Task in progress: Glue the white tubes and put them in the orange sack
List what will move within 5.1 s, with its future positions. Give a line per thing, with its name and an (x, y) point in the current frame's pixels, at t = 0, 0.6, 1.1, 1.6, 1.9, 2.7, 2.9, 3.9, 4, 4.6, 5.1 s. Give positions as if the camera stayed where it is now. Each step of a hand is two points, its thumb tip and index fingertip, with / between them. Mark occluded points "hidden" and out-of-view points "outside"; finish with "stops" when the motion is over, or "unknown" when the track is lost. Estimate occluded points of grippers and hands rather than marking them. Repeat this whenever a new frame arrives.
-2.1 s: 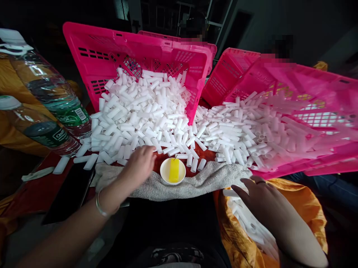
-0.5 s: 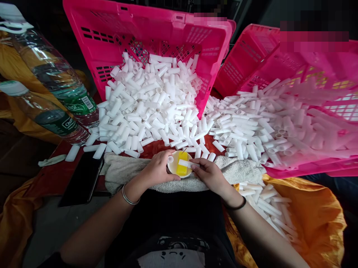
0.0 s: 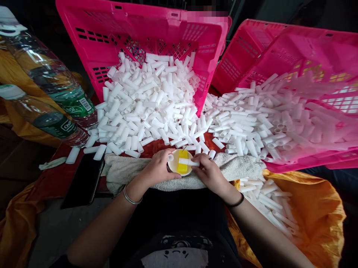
short wide white tube: (171, 157) (176, 158) (195, 183) hidden hidden hidden hidden hidden hidden hidden hidden
slim white tube: (189, 162) (197, 160) (204, 180) hidden hidden hidden hidden hidden hidden hidden hidden
short wide white tube: hidden hidden hidden hidden (147, 164) (158, 157) (165, 159) (171, 157) (170, 157) (170, 158) (178, 160)
slim white tube: hidden hidden hidden hidden hidden (204, 159) (194, 160) (189, 166) (188, 165) (188, 167) (198, 163)
left hand: (180, 177)/(176, 151) (177, 161)/(179, 156) (200, 188)/(196, 193) unknown
right hand: (193, 165)/(190, 162) (201, 164)/(199, 157) (204, 171)/(205, 183) (230, 146)/(225, 147) (237, 149)/(235, 148) (205, 155)/(200, 157) (195, 163)/(190, 155) (192, 169)/(189, 164) (193, 169)/(189, 167) (193, 170)/(189, 166) (201, 165)/(199, 159)

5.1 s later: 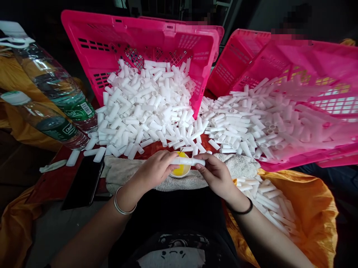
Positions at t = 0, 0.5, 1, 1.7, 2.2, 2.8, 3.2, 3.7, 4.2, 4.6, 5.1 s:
short wide white tube: (175, 161) (194, 184) (220, 230) hidden hidden hidden hidden hidden hidden hidden hidden
slim white tube: (194, 162) (201, 181) (231, 229) hidden hidden hidden hidden hidden hidden hidden hidden
short wide white tube: hidden hidden hidden (140, 155) (153, 171) (154, 173) (164, 164) (169, 159) (169, 159) (170, 159) (187, 179)
slim white tube: hidden hidden hidden (222, 147) (184, 155) (185, 161) (186, 165) (183, 168) (185, 169) (194, 161) (196, 178)
left hand: (176, 163)/(178, 157) (198, 190)/(192, 194) (233, 232)/(223, 238) (147, 156)/(142, 146) (153, 173)/(157, 169) (152, 174)/(156, 171) (165, 164)/(166, 162) (177, 178)/(175, 152) (177, 178)/(174, 153) (172, 163)/(173, 158) (188, 182)/(185, 184)
right hand: (196, 165)/(194, 159) (203, 172)/(205, 185) (237, 222)/(226, 222) (219, 149)/(220, 147) (191, 159)/(185, 153) (190, 163)/(185, 161) (190, 168)/(186, 163) (190, 172)/(186, 169) (190, 173)/(188, 168) (198, 167)/(196, 160) (194, 165)/(198, 178)

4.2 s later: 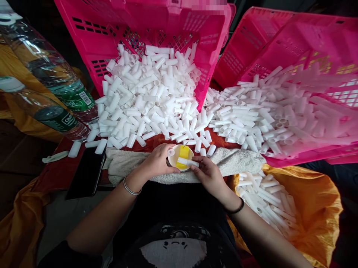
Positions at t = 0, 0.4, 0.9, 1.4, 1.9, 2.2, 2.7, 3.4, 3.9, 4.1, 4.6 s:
short wide white tube: (171, 153) (172, 152) (190, 173) hidden hidden hidden hidden hidden hidden hidden hidden
slim white tube: (188, 162) (197, 155) (199, 172) hidden hidden hidden hidden hidden hidden hidden hidden
short wide white tube: hidden hidden hidden hidden (146, 149) (148, 157) (170, 153) stops
slim white tube: hidden hidden hidden hidden hidden (259, 137) (187, 150) (187, 157) (187, 165) (184, 164) (189, 163)
left hand: (179, 171)/(176, 147) (174, 156)/(175, 151) (191, 175)/(188, 178) (136, 145)/(144, 141) (151, 153)/(150, 145) (153, 159)/(154, 155) (179, 173)/(176, 147) (177, 173)/(175, 147) (177, 173)/(175, 147) (178, 173)/(175, 147) (177, 169)/(172, 150)
right hand: (192, 166)/(191, 161) (202, 160)/(200, 154) (199, 159)/(201, 172) (273, 154)/(272, 158) (247, 140)/(253, 141) (247, 139)/(251, 138) (192, 153)/(186, 150) (191, 159)/(188, 156) (191, 168)/(188, 164) (190, 169)/(188, 167) (195, 167)/(195, 164)

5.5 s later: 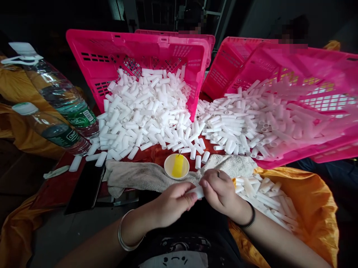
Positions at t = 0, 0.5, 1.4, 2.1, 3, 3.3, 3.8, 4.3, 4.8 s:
short wide white tube: hidden hidden (156, 162) (161, 169) (168, 164) (168, 164) (174, 166) (183, 177) hidden
slim white tube: hidden hidden (182, 160) (182, 168) (182, 171) (183, 172) (190, 165) (192, 173) hidden
left hand: (197, 193)/(197, 196) (138, 153)/(135, 150) (155, 165)/(159, 159) (165, 175)/(164, 166) (176, 181)/(171, 158) (176, 182)/(171, 159) (174, 168)/(176, 160) (185, 176)/(184, 182) (165, 151)/(165, 149)
right hand: (206, 178)/(207, 190) (229, 135)/(228, 135) (186, 163)/(182, 161) (187, 171)/(182, 168) (187, 175)/(185, 172) (189, 176)/(186, 174) (190, 167)/(189, 162) (188, 161)/(194, 172) (242, 167)/(244, 172)

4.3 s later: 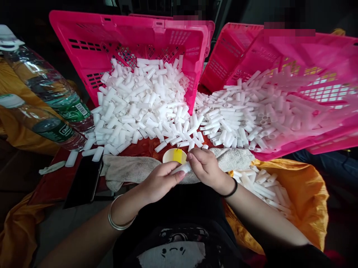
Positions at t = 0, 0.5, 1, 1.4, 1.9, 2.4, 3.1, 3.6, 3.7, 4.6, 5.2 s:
short wide white tube: hidden hidden (153, 149) (150, 156) (166, 159) (166, 158) (166, 158) (171, 158) (174, 160) hidden hidden
slim white tube: hidden hidden (217, 127) (182, 153) (180, 158) (182, 164) (183, 167) (192, 158) (192, 159) hidden hidden
left hand: (183, 169)/(183, 175) (163, 145)/(163, 142) (155, 152)/(156, 144) (147, 158)/(151, 157) (174, 178)/(170, 152) (175, 175)/(171, 151) (175, 176)/(170, 152) (171, 160)/(173, 155) (174, 162)/(176, 156) (147, 140)/(151, 133) (151, 146)/(149, 141)
right hand: (187, 153)/(193, 165) (240, 159)/(242, 164) (213, 132)/(213, 129) (187, 156)/(182, 152) (185, 161)/(181, 160) (188, 165)/(184, 161) (187, 168)/(185, 164) (197, 159)/(196, 155) (193, 161)/(193, 158) (244, 157)/(248, 157) (209, 125)/(209, 124)

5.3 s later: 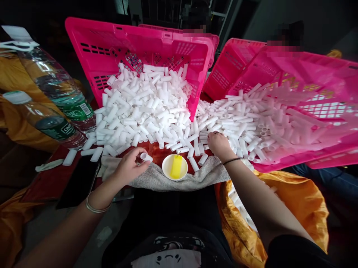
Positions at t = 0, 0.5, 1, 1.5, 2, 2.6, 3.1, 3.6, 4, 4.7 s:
short wide white tube: (146, 157) (150, 160) (160, 164) (165, 162) (165, 162) (165, 162) (165, 163) (164, 161) (170, 160) (191, 187)
slim white tube: hidden (205, 143) (196, 157) (180, 160) (182, 166) (178, 170) (181, 173) (178, 173) (193, 161) (199, 182)
left hand: (150, 159)/(148, 153) (154, 163)/(155, 162) (168, 182)/(164, 160) (172, 182)/(170, 156) (173, 182)/(170, 156) (173, 182)/(170, 156) (172, 181)/(169, 156) (172, 181)/(170, 157) (170, 164)/(172, 158) (195, 189)/(190, 195)
right hand: (209, 136)/(209, 135) (210, 142)/(206, 142) (195, 158)/(196, 156) (187, 164)/(181, 160) (186, 169)/(181, 165) (184, 176)/(180, 173) (184, 175)/(182, 171) (185, 178)/(182, 178) (197, 164)/(196, 160) (195, 169)/(203, 183)

